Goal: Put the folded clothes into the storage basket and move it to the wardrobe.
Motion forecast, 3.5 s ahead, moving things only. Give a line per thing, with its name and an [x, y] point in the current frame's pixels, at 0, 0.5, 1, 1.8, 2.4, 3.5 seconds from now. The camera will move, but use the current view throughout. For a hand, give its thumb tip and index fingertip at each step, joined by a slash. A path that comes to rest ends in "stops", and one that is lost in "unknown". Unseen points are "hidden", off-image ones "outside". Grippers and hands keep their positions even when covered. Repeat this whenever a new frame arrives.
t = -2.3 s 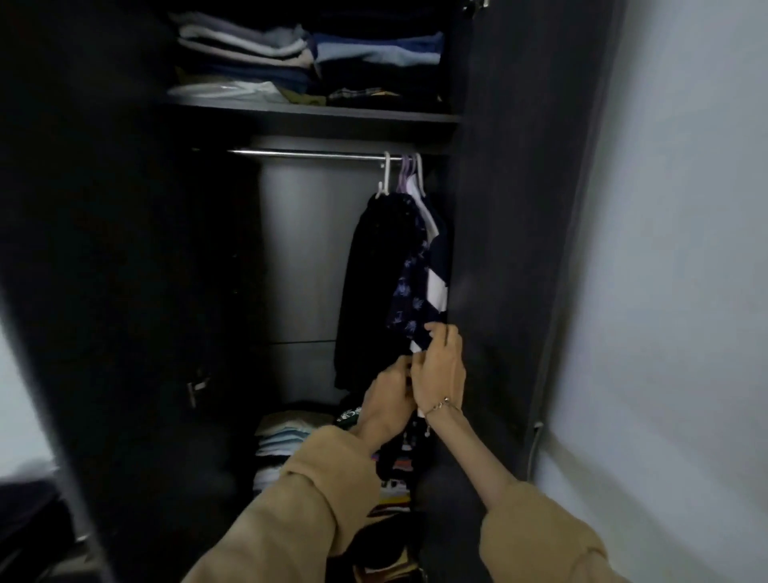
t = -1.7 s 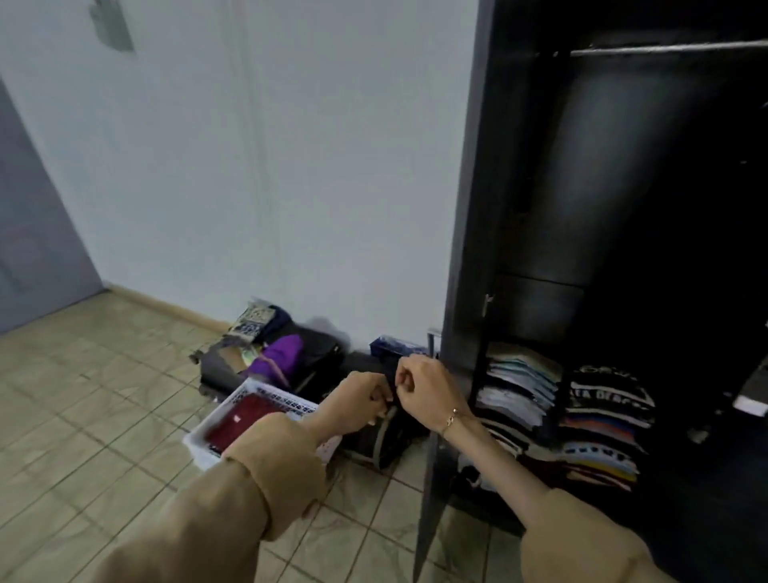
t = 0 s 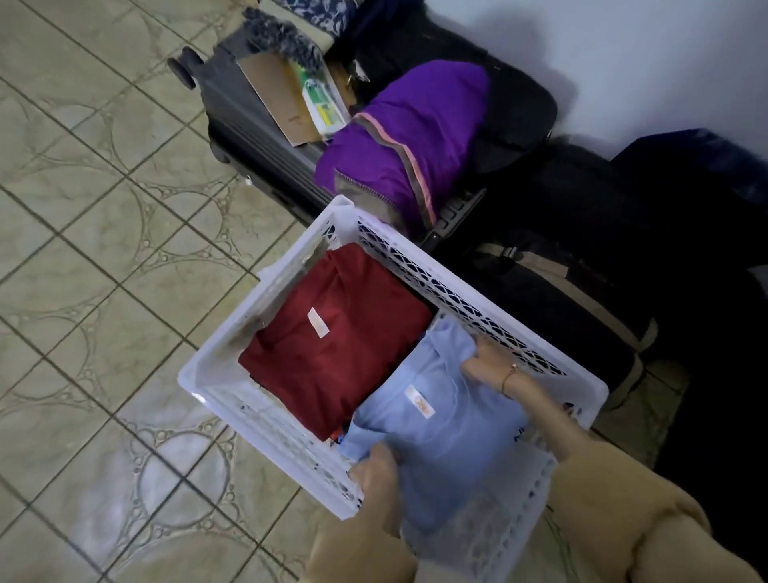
folded shirt stack with light blue top: [438, 423] [433, 428] [457, 443] hidden hidden hidden
right hand: [461, 358]/[460, 359] [460, 360]/[459, 368] [496, 389]/[513, 388] unknown

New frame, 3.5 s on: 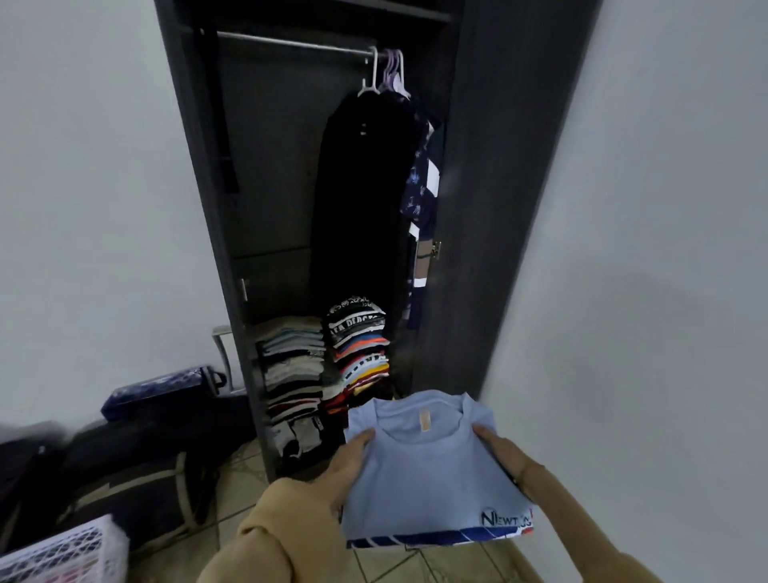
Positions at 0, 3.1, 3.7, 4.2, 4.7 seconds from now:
folded shirt stack with light blue top: [430, 471] hidden [285, 310] stops

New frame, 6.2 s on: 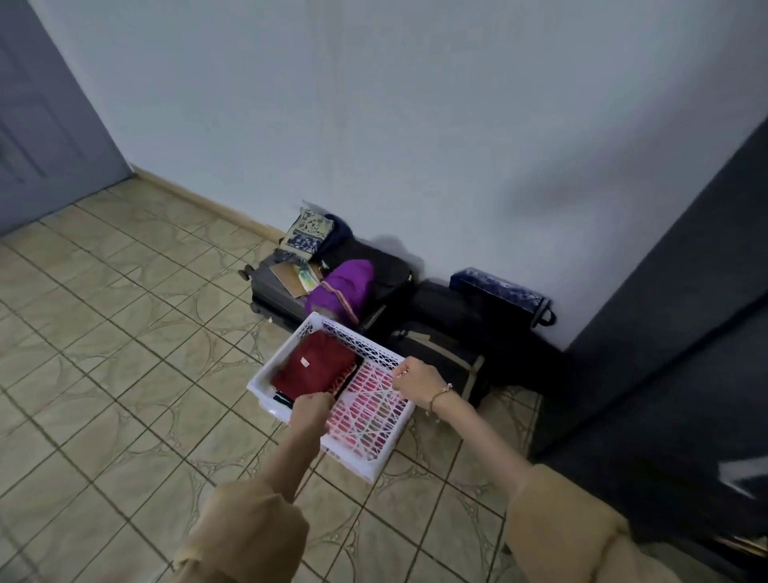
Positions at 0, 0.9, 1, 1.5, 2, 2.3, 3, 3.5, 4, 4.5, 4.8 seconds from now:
folded shirt stack with dark red top: [314, 367] [313, 372] [315, 376] [317, 381] [316, 381] [320, 370] [367, 294] [448, 313] [531, 524] outside outside
left hand: [329, 406]/[330, 405] [293, 378]/[294, 392] [291, 381]/[290, 404] [297, 387]/[295, 416] [299, 383]/[316, 391] [302, 373]/[310, 369] [339, 296]/[359, 296] [413, 272]/[428, 290] [491, 401]/[498, 438] outside outside
right hand: [395, 379]/[392, 377] [324, 344]/[337, 342] [322, 346]/[339, 344] [322, 353]/[345, 352] [315, 352]/[324, 363] [323, 345]/[328, 352] [364, 259]/[374, 264] [495, 281]/[500, 294] outside/[650, 553] unknown

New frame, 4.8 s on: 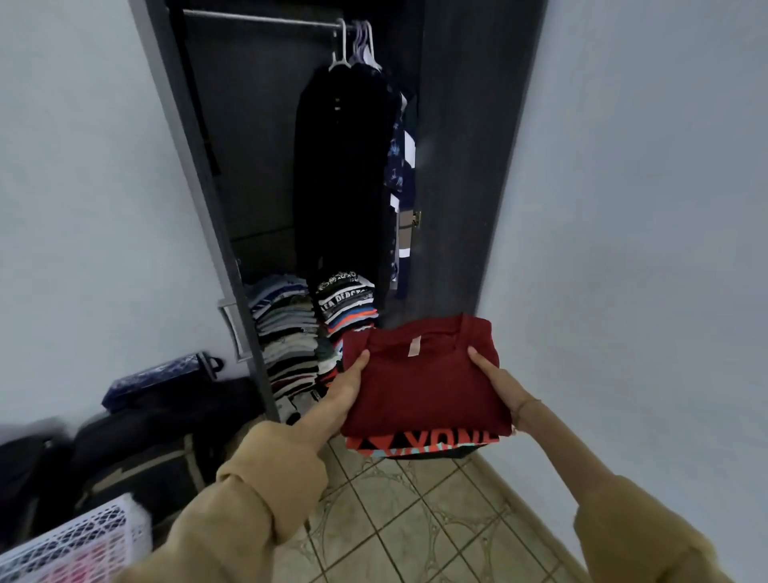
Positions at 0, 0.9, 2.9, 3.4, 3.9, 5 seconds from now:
folded shirt stack with dark red top: [422, 388] [401, 298] [268, 281] [273, 275] [278, 268] [278, 268]
left hand: [371, 349]/[377, 369] [376, 268]/[377, 284] [244, 261]/[240, 268] unknown
right hand: [464, 349]/[455, 372] [430, 259]/[424, 276] unknown

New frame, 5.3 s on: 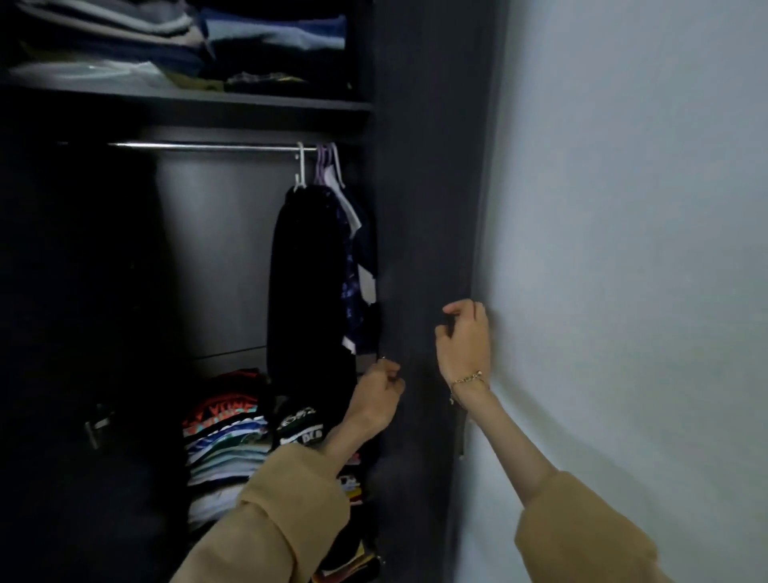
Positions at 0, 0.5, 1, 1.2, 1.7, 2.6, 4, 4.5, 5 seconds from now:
dark wardrobe door: [430, 264] [448, 212] [369, 215] [326, 216] [283, 205] [278, 207] [99, 235] stops
dark wardrobe door: [42, 349] [42, 349] [42, 349] [42, 349] [42, 349] [42, 349] outside outside [10, 210]
left hand: [396, 380]/[397, 370] [474, 329]/[436, 280] [363, 341]/[348, 304] [300, 333]/[296, 317] [259, 305]/[258, 292] [202, 315]/[215, 295] outside outside [188, 250]/[132, 198]
right hand: [444, 324]/[445, 308] [466, 247]/[482, 220] [334, 266]/[357, 228] [272, 261]/[299, 206] [232, 248]/[249, 205] [219, 264]/[225, 228] outside outside [181, 344]/[192, 303]

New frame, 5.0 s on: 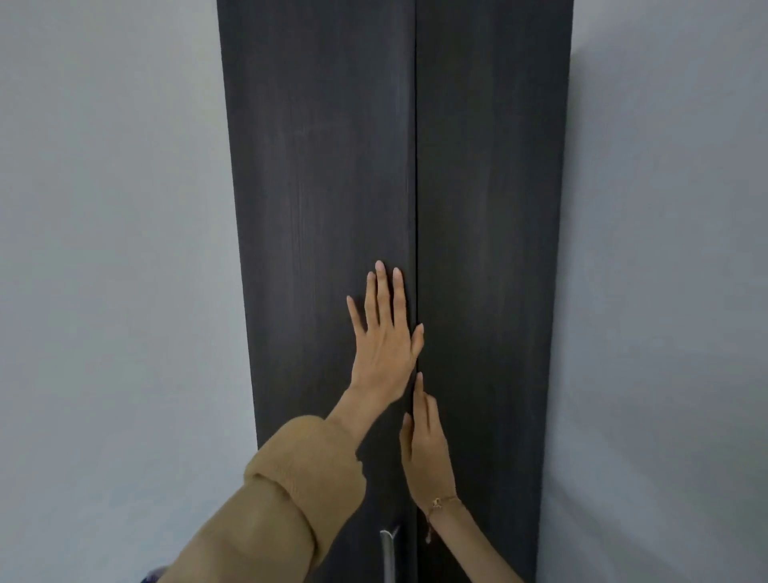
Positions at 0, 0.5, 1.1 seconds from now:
dark wardrobe door: [330, 288] [350, 252] [340, 254]
left hand: [421, 321]/[389, 274] [421, 302]/[400, 268] [413, 302]/[404, 270]
right hand: [401, 416]/[417, 374] [386, 376]/[415, 344] [379, 376]/[386, 367]

